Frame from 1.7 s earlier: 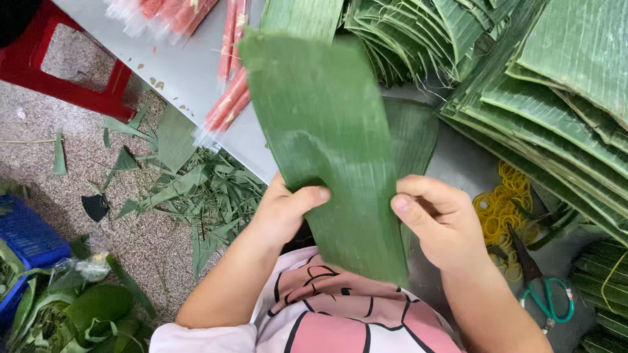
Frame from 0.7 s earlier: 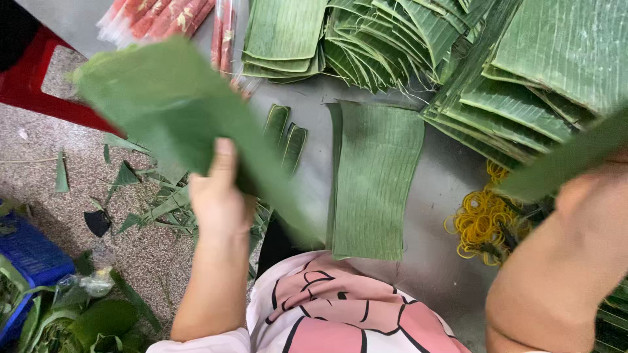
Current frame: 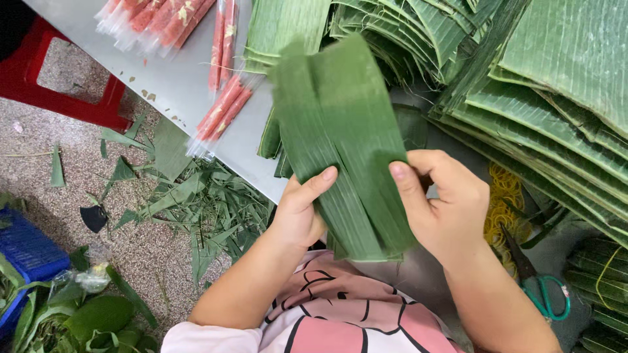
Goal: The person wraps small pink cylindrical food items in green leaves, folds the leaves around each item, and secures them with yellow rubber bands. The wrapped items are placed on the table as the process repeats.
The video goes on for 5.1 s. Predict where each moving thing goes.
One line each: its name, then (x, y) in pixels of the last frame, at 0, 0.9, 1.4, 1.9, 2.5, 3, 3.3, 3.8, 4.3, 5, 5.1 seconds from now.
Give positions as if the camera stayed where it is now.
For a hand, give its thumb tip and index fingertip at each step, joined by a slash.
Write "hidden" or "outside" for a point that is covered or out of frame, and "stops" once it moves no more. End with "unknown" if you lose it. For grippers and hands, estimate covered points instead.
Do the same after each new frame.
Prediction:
torn banana leaf piece: (341, 152) (266, 169) (421, 152) (371, 195) (367, 156) (434, 169) (432, 188) (359, 242) (386, 224) (381, 181) (384, 176)
pink food stick in plastic: (231, 114) (231, 114) (231, 114) (231, 114) (231, 114) (231, 114) (231, 114) (231, 114) (231, 114) (308, 170) (362, 203)
left hand: (329, 171)/(341, 150) (248, 161)/(256, 125) (380, 224)/(404, 216) (339, 195)/(350, 177) (358, 208)/(356, 182) (374, 254)/(364, 180) (374, 243)/(381, 199) (373, 224)/(375, 215) (361, 230)/(362, 209) (316, 180)/(308, 156) (352, 205)/(356, 189)
right hand: (399, 165)/(408, 163) (536, 63)/(603, 1) (439, 151)/(432, 142) (384, 216)/(396, 165) (383, 202)/(392, 199) (465, 172)/(439, 153) (445, 188)/(448, 174) (378, 258)/(388, 209) (402, 228)/(401, 213) (370, 232)/(370, 195) (382, 223)/(378, 203)

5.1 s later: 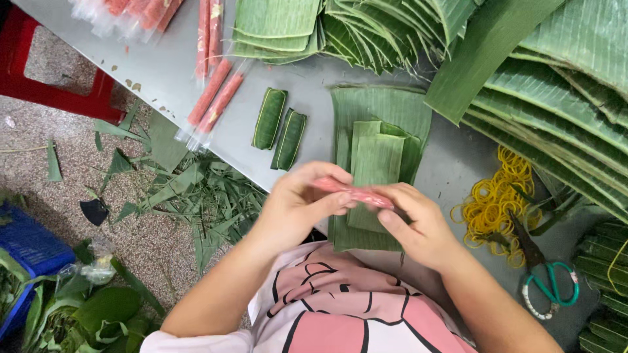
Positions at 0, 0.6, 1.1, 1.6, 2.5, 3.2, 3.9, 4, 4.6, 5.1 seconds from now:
torn banana leaf piece: (378, 165) (379, 172) (378, 168) (377, 160) (367, 157) hidden hidden hidden hidden hidden
pink food stick in plastic: (355, 194) (373, 206) hidden hidden hidden hidden hidden hidden hidden hidden
banana leaf wrapper: (381, 106) (381, 106) (381, 106) (381, 106) (376, 186) (375, 160) (376, 162) (374, 161) (375, 143) (373, 143)
left hand: (346, 196)/(349, 179) (351, 207)/(343, 209) (371, 203)/(371, 187) (370, 189)/(364, 174) (362, 250)/(363, 242) (369, 187)/(363, 183) (365, 186)/(364, 174) (366, 182)/(364, 169) (368, 148)/(364, 138) (363, 164)/(364, 144)
right hand: (378, 213)/(373, 193) (391, 208)/(403, 213) (383, 207)/(383, 190) (381, 193)/(383, 175) (377, 180)/(378, 154) (380, 207)/(383, 189) (378, 192)/(379, 174) (375, 188)/(379, 172) (374, 167)/(380, 148) (376, 171)/(373, 153)

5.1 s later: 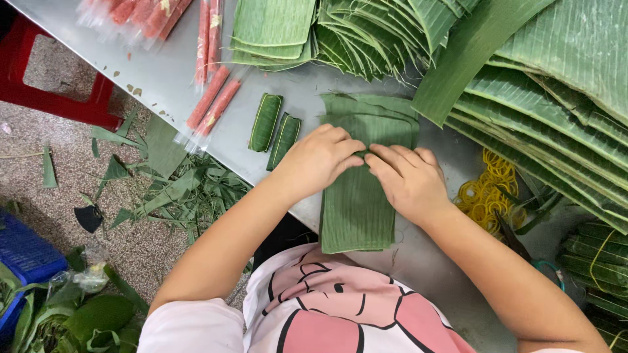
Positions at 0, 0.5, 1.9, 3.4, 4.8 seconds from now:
banana leaf wrapper: (368, 145) (361, 150) (337, 165) (382, 236) (399, 246)
left hand: (359, 166)/(359, 146) (359, 162)/(358, 134) (347, 190)/(342, 157) (369, 243)/(385, 197) (383, 280)/(400, 207)
right hand: (371, 172)/(368, 155) (369, 164)/(371, 135) (344, 270)/(340, 228) (377, 244)/(370, 231) (413, 215)/(401, 212)

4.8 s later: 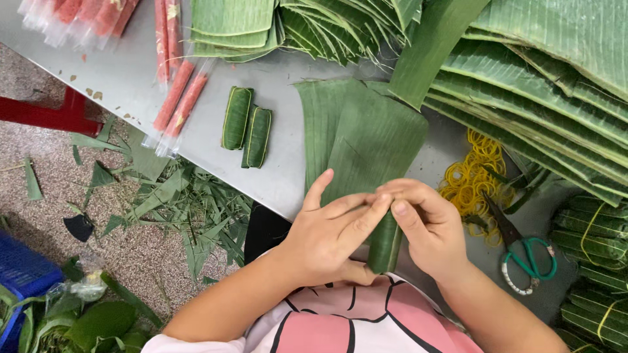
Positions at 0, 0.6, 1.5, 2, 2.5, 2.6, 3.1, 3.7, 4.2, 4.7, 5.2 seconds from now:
long banana leaf strip: (434, 47) (434, 47) (434, 47) (434, 47) (434, 47) (434, 47) (434, 47) (434, 47) (434, 47) (383, 66) (328, 146)
banana leaf wrapper: (385, 240) (366, 206) (372, 250) (350, 194) (347, 219) (359, 229) (355, 211) (276, 179) (225, 115) stops
banana leaf wrapper: (378, 147) (378, 147) (378, 147) (378, 147) (378, 147) (378, 147) (378, 147) (378, 147) (343, 167) (332, 143) (332, 143)
yellow rubber band: hidden hidden (398, 194) (344, 191) (370, 195) (374, 195) (374, 220) hidden hidden hidden hidden
large banana leaf sheet: hidden hidden hidden hidden hidden hidden hidden (551, 27) (551, 27) (551, 27) (547, 9)
left hand: (373, 275)/(382, 201) (374, 238)/(359, 177) (368, 304)/(369, 198) (351, 248)/(353, 160) (367, 238)/(310, 183) (372, 245)/(329, 204) (357, 248)/(351, 165) (278, 219)/(272, 140) (279, 178)/(285, 147) (336, 196)/(329, 141) (333, 183)/(350, 156)
right hand: (398, 206)/(386, 204) (466, 183)/(471, 181) (424, 183)/(410, 196) (357, 244)/(362, 241) (406, 195)/(374, 168) (373, 202)/(370, 161) (373, 238)/(349, 198) (409, 198)/(419, 180) (376, 186)/(379, 163) (359, 194)/(367, 195) (498, 55)/(529, 36)

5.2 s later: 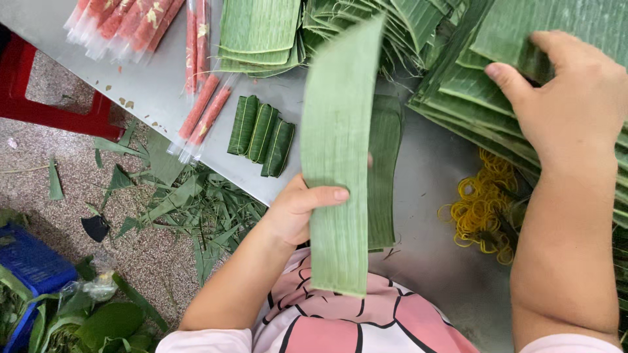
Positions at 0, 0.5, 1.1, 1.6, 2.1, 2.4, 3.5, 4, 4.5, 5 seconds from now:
long banana leaf strip: (339, 157) (339, 176) (335, 193) (153, 136) (441, 171) hidden hidden hidden hidden hidden
pink food stick in plastic: (210, 117) (210, 117) (210, 117) (210, 117) (210, 117) (210, 117) (206, 114) (332, 201) (357, 204) hidden
large banana leaf sheet: (554, 29) (480, 97) (465, 100) (504, 86) (550, 71) stops
dark banana leaf piece: hidden hidden (331, 184) (172, 118) (424, 200) (358, 238) (360, 181) (360, 176) (365, 179) (364, 171)
left hand: (343, 192)/(359, 166) (336, 148)/(363, 128) (321, 148)/(327, 145) (190, 115)/(194, 91) (376, 243)/(400, 237) (345, 185)/(370, 188) (210, 128)/(189, 108) (322, 199)/(327, 193) (345, 210)/(338, 208) (356, 197)/(353, 184)
right hand: (506, 73)/(537, 55) (414, 211)/(417, 202) (549, 169)/(535, 147) (575, 148)/(592, 119) (441, 191)/(447, 162) (366, 251)/(353, 216) (346, 240)/(341, 210) (374, 215)/(368, 212) (379, 208)/(383, 203) (373, 204)/(373, 192)

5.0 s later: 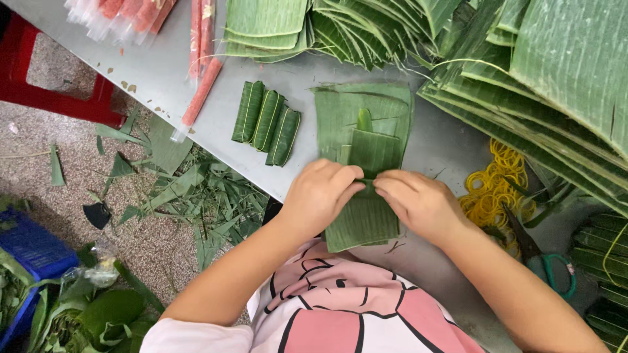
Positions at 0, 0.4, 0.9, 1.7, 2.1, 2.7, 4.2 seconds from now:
banana leaf wrapper: (363, 118) (363, 118) (363, 118) (361, 158) (361, 157) (358, 152) (348, 179)
dark banana leaf piece: (371, 162) (370, 154) (365, 141) (356, 185) hidden hidden hidden
left hand: (362, 188)/(359, 174) (363, 183)/(358, 170) (361, 156)/(355, 143) (347, 223)/(358, 207) (358, 190)/(354, 175) (359, 183)/(361, 170) (365, 208)/(362, 176)
right hand: (379, 196)/(379, 184) (377, 186)/(378, 167) (376, 166)/(373, 145) (376, 235)/(372, 188) (374, 216)/(373, 191) (372, 193)/(372, 172) (363, 239)/(348, 197)

